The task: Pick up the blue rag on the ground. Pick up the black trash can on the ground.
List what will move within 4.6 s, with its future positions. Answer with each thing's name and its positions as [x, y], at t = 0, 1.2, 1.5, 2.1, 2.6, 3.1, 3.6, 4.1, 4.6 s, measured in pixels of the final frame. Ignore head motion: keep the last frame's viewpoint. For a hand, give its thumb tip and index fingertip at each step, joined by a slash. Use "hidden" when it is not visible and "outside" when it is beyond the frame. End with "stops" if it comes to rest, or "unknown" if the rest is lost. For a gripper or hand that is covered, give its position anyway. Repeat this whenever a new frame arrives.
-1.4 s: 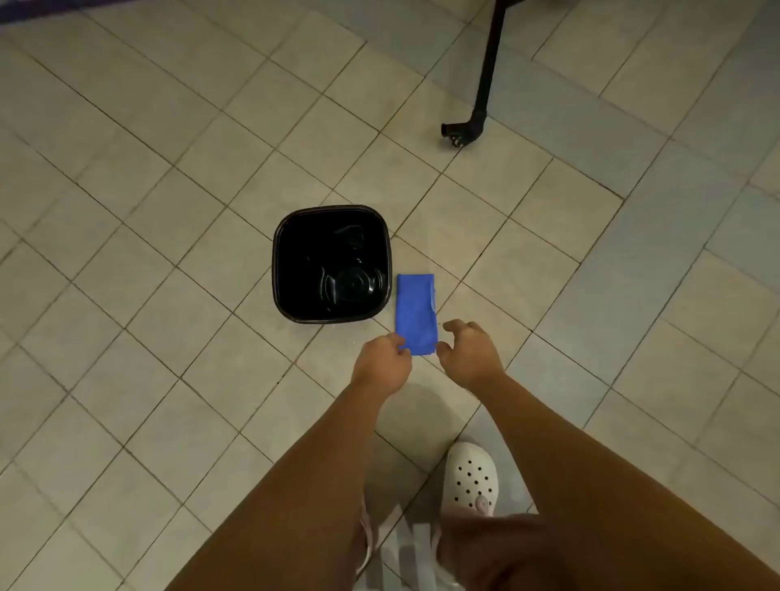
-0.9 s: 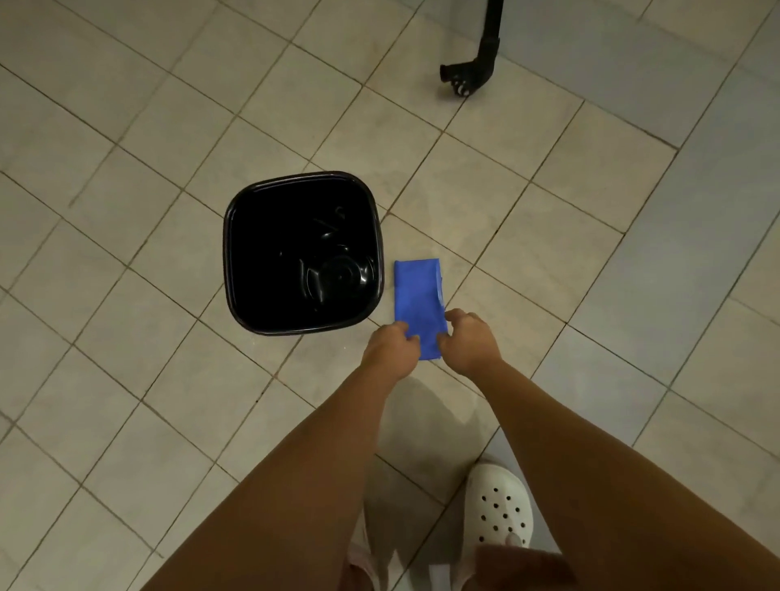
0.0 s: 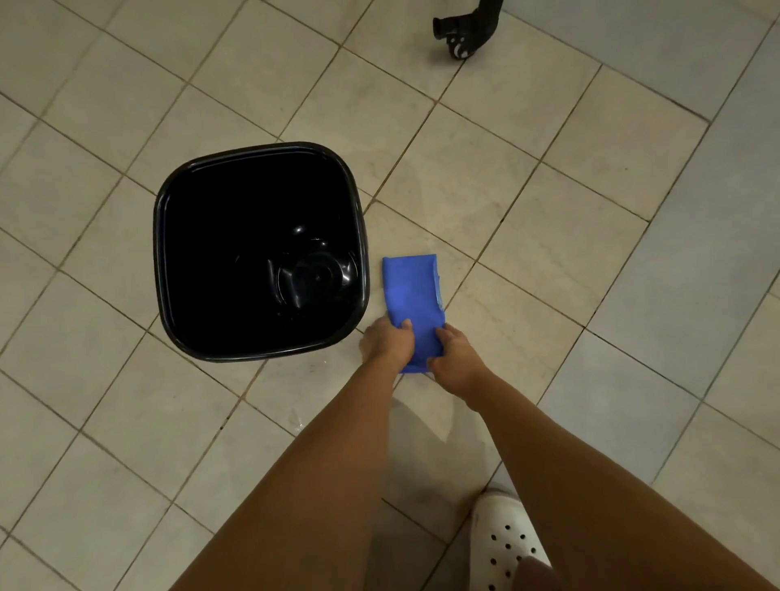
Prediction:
blue rag: [414, 307] [429, 339] [430, 358] [429, 336] [422, 307] [446, 327] [472, 321] [446, 323] [419, 326]
black trash can: [261, 252] [261, 252] [261, 252] [261, 252] [261, 252] [261, 252] [262, 255] [217, 269] [275, 320]
left hand: [403, 318]/[397, 328] [399, 306]/[415, 320] [376, 320]/[406, 327] [320, 252]/[408, 289] [384, 208]/[403, 203] [359, 245]/[335, 242] [373, 229]/[350, 246] [250, 231]/[248, 238] [119, 280]/[188, 291]
right hand: [432, 361]/[438, 327] [462, 294]/[434, 308] [473, 284]/[444, 307] [461, 295]/[469, 267] [417, 233]/[401, 261] [451, 260]/[449, 276] [498, 249]/[477, 273] [457, 266]/[450, 266] [407, 269]/[429, 294]

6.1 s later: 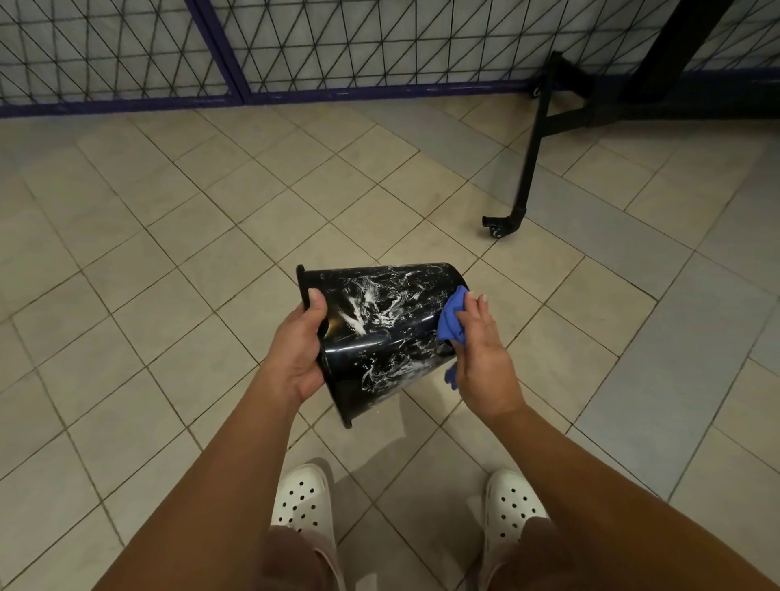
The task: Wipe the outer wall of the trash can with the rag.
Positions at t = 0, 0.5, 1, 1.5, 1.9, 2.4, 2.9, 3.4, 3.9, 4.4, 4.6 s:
blue rag: [451, 322] [442, 324] [439, 320] [444, 321] [453, 322] [453, 320] [440, 333] [456, 374] [440, 388] [427, 383] [415, 379]
black trash can: [380, 335] [377, 340] [374, 340] [372, 336] [377, 332] [378, 330] [378, 338] [380, 349] [378, 364] [376, 366] [373, 368]
left hand: [320, 287]/[345, 298] [317, 285]/[344, 294] [308, 282]/[339, 294] [311, 284]/[333, 291] [318, 286]/[336, 289] [328, 295]/[341, 288] [337, 309]/[346, 300] [340, 317]/[352, 316] [334, 333]/[352, 344] [338, 335]/[354, 346] [334, 336]/[347, 343]
right hand: [454, 342]/[453, 311] [443, 340]/[447, 309] [446, 331]/[440, 302] [455, 331]/[442, 308] [463, 331]/[451, 309] [466, 332]/[453, 307] [457, 346]/[440, 316] [459, 338]/[456, 312] [445, 365]/[445, 344] [433, 385]/[429, 363] [426, 400]/[416, 368]

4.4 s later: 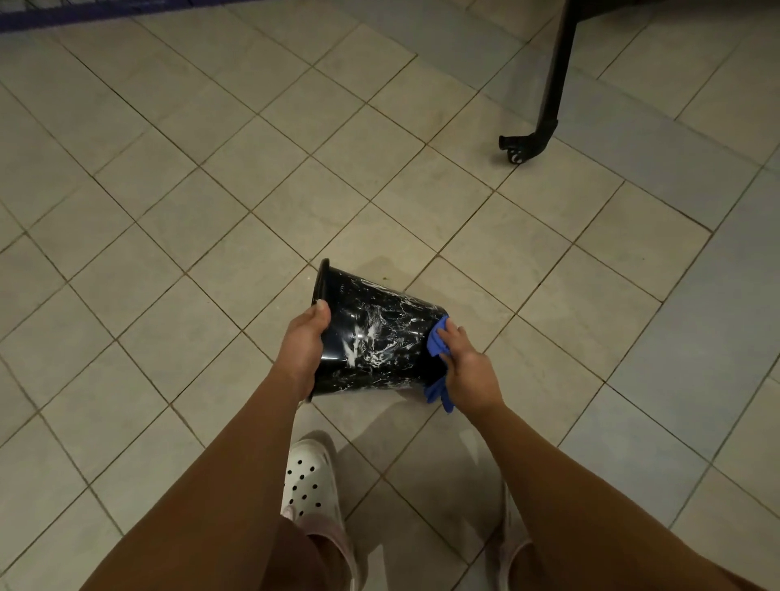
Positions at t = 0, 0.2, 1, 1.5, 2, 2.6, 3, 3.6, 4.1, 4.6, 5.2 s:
blue rag: [438, 350] [423, 345] [421, 349] [422, 348] [424, 355] [422, 354] [423, 354] [432, 358] stops
left hand: [324, 299]/[346, 311] [319, 301]/[337, 308] [325, 300]/[335, 303] [327, 301]/[336, 305] [322, 300]/[333, 304] stops
right hand: [445, 352]/[439, 325] [437, 369]/[424, 332] [436, 380]/[427, 329] [438, 380]/[430, 329] [440, 390]/[430, 339] [442, 384]/[425, 334] [437, 380]/[426, 337] [444, 401]/[414, 352] [439, 392]/[403, 349] [435, 389]/[405, 345] [434, 392]/[395, 350]

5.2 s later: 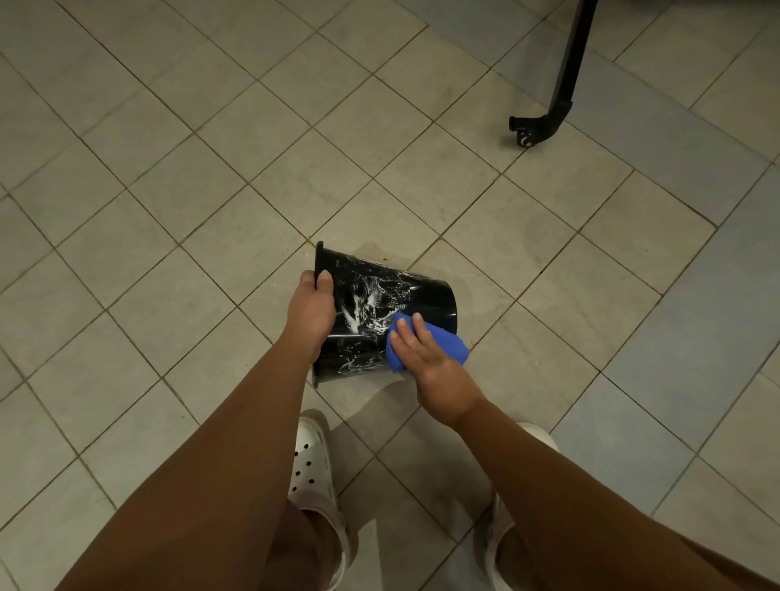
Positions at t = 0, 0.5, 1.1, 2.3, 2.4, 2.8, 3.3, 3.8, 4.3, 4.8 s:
blue rag: [428, 342] [428, 340] [429, 336] [412, 337] [413, 327] [408, 336] [403, 338] [406, 337] [403, 323] [401, 318]
left hand: [321, 270]/[330, 278] [323, 268]/[333, 276] [323, 271]/[332, 277] [322, 266]/[331, 273] [324, 263]/[333, 270] [324, 267]/[332, 272] [321, 269]/[332, 276] [322, 265]/[333, 271] [329, 263]/[342, 267] [327, 266]/[346, 269]
right hand: [432, 375]/[396, 331] [434, 373]/[407, 327] [419, 354]/[396, 310] [404, 365]/[377, 322] [408, 351]/[381, 302] [400, 360]/[375, 314] [389, 370]/[364, 322] [397, 364]/[368, 316] [388, 338]/[375, 286] [386, 334]/[366, 282]

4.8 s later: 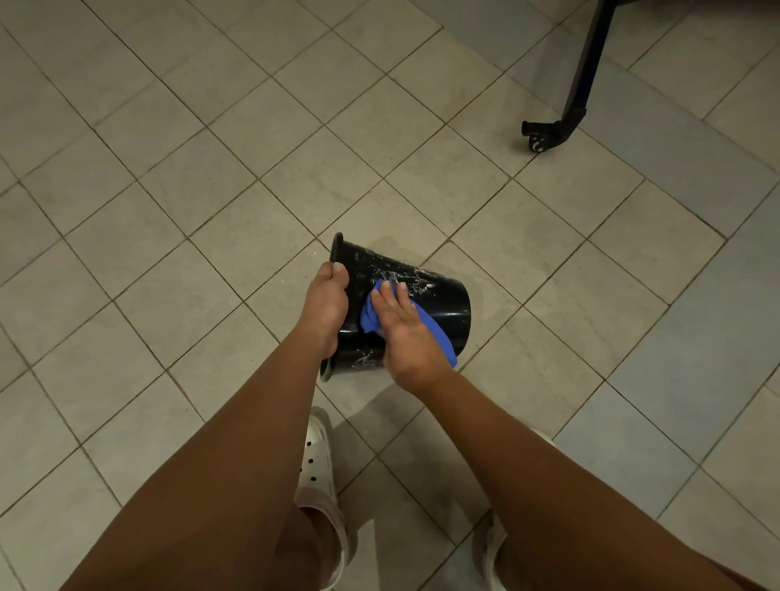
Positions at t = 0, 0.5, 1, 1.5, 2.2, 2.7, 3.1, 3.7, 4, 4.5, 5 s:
blue rag: [409, 319] [409, 319] [401, 316] [402, 307] [395, 315] [393, 315] [397, 311] [383, 308] [389, 310] [390, 308] [391, 302]
left hand: [338, 265]/[356, 268] [344, 267]/[362, 272] [345, 263]/[362, 269] [348, 267]/[368, 278] [336, 267]/[354, 274] [335, 271]/[351, 286] [335, 270]/[353, 278] [335, 254]/[359, 276] [335, 242]/[360, 264] [329, 243]/[358, 264] [336, 250]/[366, 266]
right hand: [394, 334]/[377, 281] [390, 348]/[383, 315] [392, 348]/[382, 297] [387, 331]/[381, 276] [385, 345]/[366, 293] [371, 346]/[354, 289] [385, 339]/[378, 283] [373, 333]/[383, 289] [383, 339]/[385, 305] [386, 338]/[379, 285] [381, 328]/[371, 269]

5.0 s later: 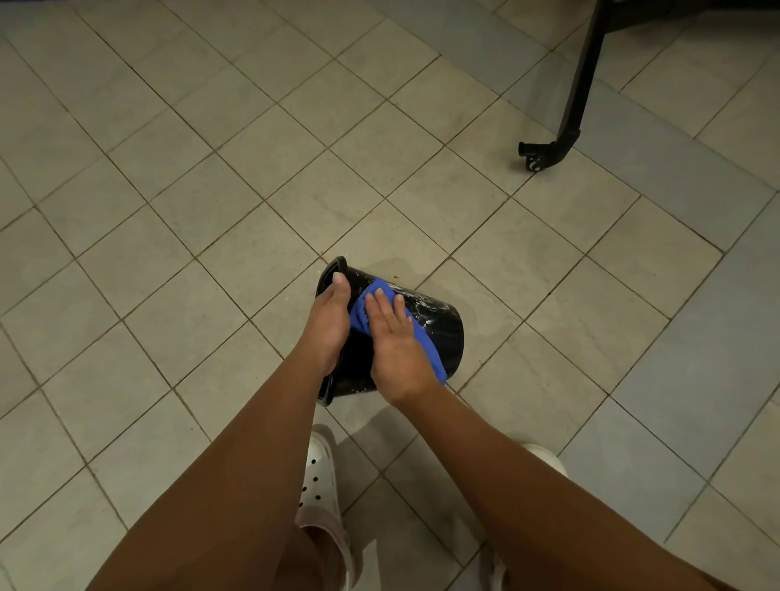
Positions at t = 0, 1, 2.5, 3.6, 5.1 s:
blue rag: [394, 320] [396, 319] [392, 323] [396, 326] [427, 337]
left hand: [340, 271]/[369, 286] [343, 273]/[367, 287] [331, 275]/[353, 289] [330, 283]/[352, 295] [335, 279]/[352, 289]
right hand: [384, 346]/[374, 289] [395, 350]/[387, 290] [390, 350]/[392, 311] [387, 355]/[384, 319] [413, 336]/[420, 304]

